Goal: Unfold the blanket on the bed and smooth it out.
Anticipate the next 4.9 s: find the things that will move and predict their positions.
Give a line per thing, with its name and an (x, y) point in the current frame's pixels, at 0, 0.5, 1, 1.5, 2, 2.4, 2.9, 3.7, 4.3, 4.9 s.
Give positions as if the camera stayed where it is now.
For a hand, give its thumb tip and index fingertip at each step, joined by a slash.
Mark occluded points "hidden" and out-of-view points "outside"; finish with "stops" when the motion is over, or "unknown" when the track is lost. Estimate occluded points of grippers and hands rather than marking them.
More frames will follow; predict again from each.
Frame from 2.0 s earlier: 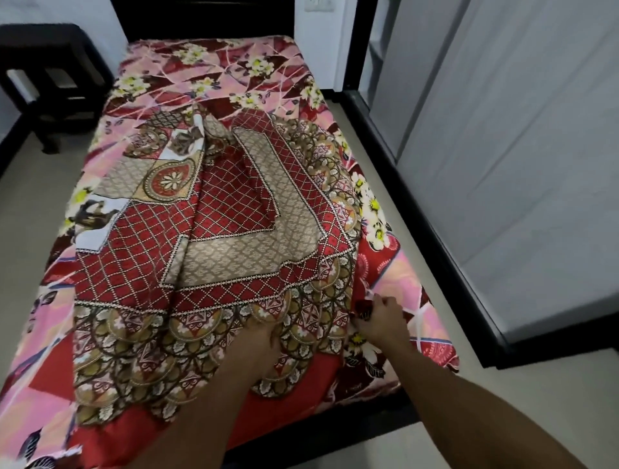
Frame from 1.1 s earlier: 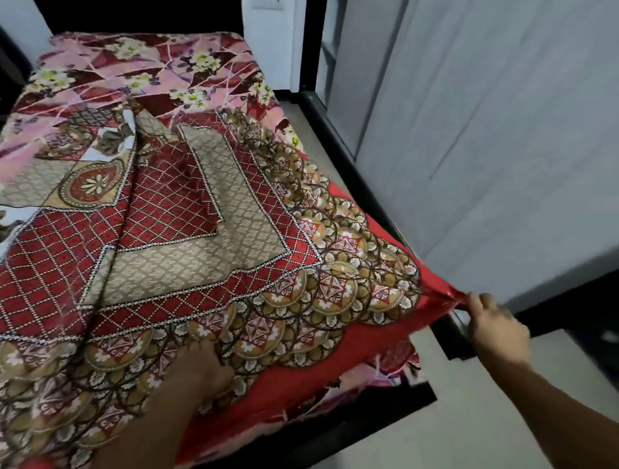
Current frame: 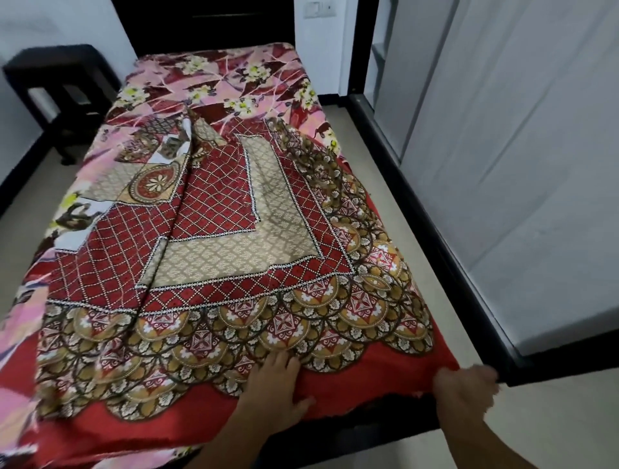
red and beige patterned blanket: (218, 247) (204, 245) (171, 253) (148, 256) (96, 248) (92, 253) (104, 263) (125, 227) (152, 208) (133, 177)
left hand: (314, 395)/(298, 363) (138, 332)/(128, 328) (46, 347)/(45, 352) (39, 356)/(28, 346) outside outside outside (57, 216)/(60, 215) (109, 162)/(104, 169) (124, 132)/(136, 147)
right hand: (445, 382)/(473, 383) (210, 356)/(210, 352) (36, 431)/(70, 392) (51, 444)/(70, 420) outside/(7, 437) outside/(11, 435) outside (33, 277)/(40, 279) (69, 231)/(83, 237) (77, 167)/(99, 173)

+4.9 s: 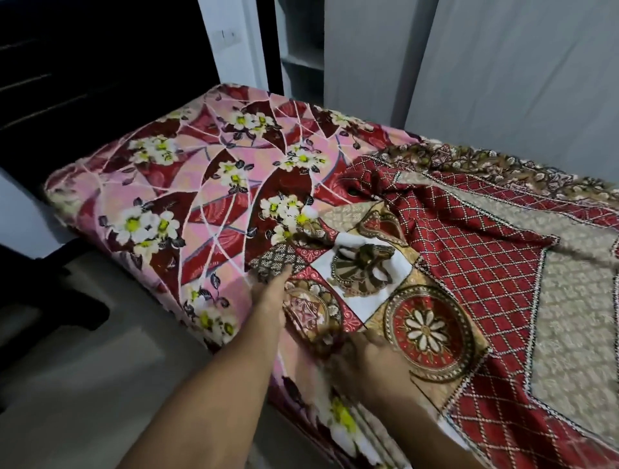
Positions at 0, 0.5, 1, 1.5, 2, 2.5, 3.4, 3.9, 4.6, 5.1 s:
red and beige patterned blanket: (493, 285) (450, 266) (450, 284) (458, 289) (453, 280) (452, 252) (413, 205) (417, 225) (448, 243) (436, 244)
left hand: (296, 263)/(283, 277) (251, 269)/(252, 269) (208, 319)/(197, 319) (296, 267)/(276, 255) (268, 248)/(259, 259) (329, 213)/(316, 234) (341, 192)/(342, 206) (321, 185)/(317, 185) (309, 214)/(296, 225) (294, 221)/(284, 228)
right hand: (332, 353)/(344, 336) (269, 325)/(284, 331) (224, 389)/(220, 385) (321, 334)/(322, 335) (340, 308)/(341, 314) (341, 231)/(346, 233) (372, 134)/(372, 133) (349, 171)/(360, 157) (261, 266)/(275, 281) (232, 267)/(243, 294)

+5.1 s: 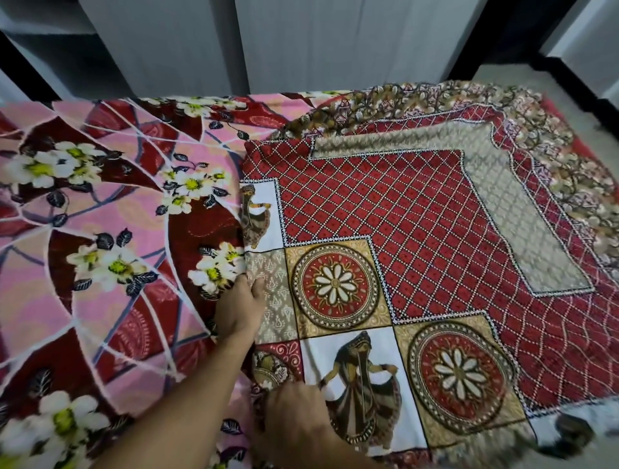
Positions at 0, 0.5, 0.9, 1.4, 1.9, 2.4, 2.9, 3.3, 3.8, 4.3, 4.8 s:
red and beige patterned blanket: (435, 222) (434, 226) (439, 229) (433, 225) (436, 228) (434, 226) (436, 226) (459, 229) (479, 231) (507, 229) (534, 214)
left hand: (259, 277)/(248, 290) (251, 288)/(237, 285) (385, 342)/(376, 298) (398, 347)/(394, 307) (393, 343)/(394, 304) (506, 350)/(503, 309) (595, 354)/(588, 311) outside outside outside outside
right hand: (243, 397)/(273, 407) (289, 442)/(297, 440) (477, 454)/outside outside (532, 457)/(518, 454) (570, 451)/(543, 439) (604, 450)/(581, 440) outside outside outside outside

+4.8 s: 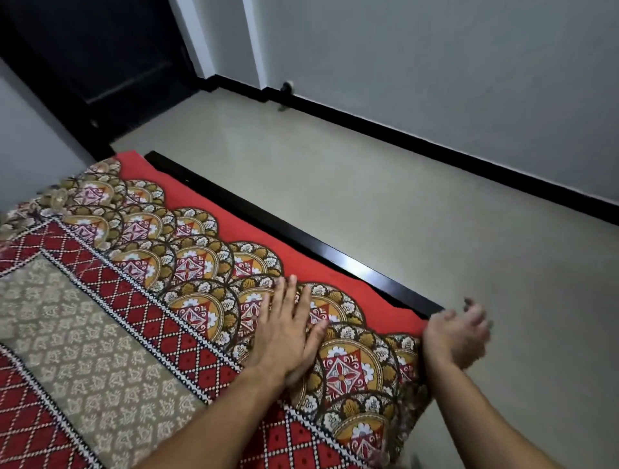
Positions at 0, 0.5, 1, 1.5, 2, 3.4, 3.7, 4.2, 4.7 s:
red and beige patterned blanket: (126, 343) (34, 446) stops
left hand: (324, 318)/(305, 279) (389, 279)/(367, 275) (238, 111)/(209, 134) outside/(103, 17) outside outside outside outside outside
right hand: (448, 313)/(458, 304) (384, 295)/(383, 309) (285, 107)/(280, 120) outside outside outside outside outside outside

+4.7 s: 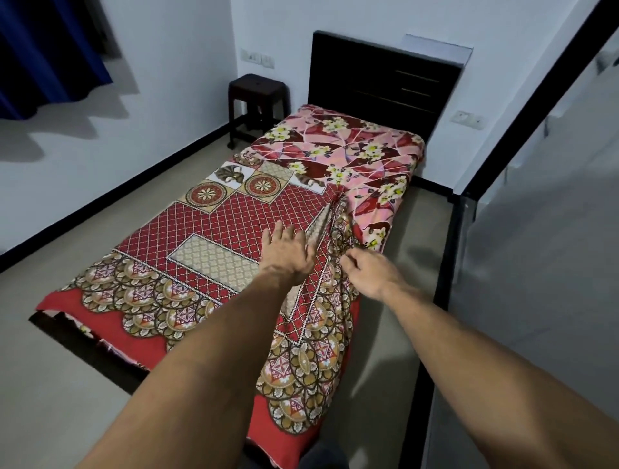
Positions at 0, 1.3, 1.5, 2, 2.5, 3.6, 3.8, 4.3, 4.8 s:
red and beige patterned blanket: (237, 251) (256, 246) (258, 248) (264, 249) (278, 239) (319, 215) (312, 220) (315, 222) (319, 225)
left hand: (314, 243)/(299, 228) (343, 202)/(333, 198) (344, 208)/(334, 205) (338, 211)/(330, 209) (339, 210)/(331, 208) (360, 218)/(353, 208) (363, 221)/(356, 210) (366, 221)/(358, 210) (363, 234)/(357, 222)
right hand: (341, 256)/(346, 256) (365, 209)/(359, 211) (363, 215)/(357, 216) (348, 214)/(345, 212) (359, 209)/(357, 208) (411, 217)/(413, 208) (404, 223)/(401, 221) (390, 231)/(387, 244) (399, 250)/(392, 258)

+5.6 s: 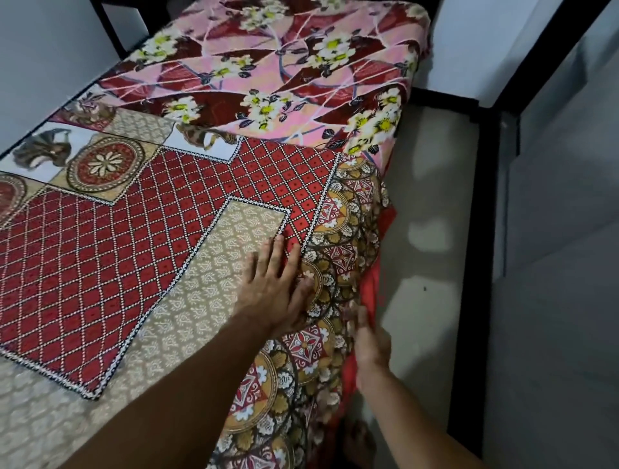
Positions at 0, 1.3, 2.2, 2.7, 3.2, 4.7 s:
red and beige patterned blanket: (150, 295) (99, 358) (43, 410) (16, 445) (26, 423) outside
left hand: (309, 277)/(295, 240) (276, 398)/(269, 341) outside/(222, 457) outside outside outside
right hand: (365, 306)/(353, 320) (344, 390)/(328, 396) outside outside outside outside

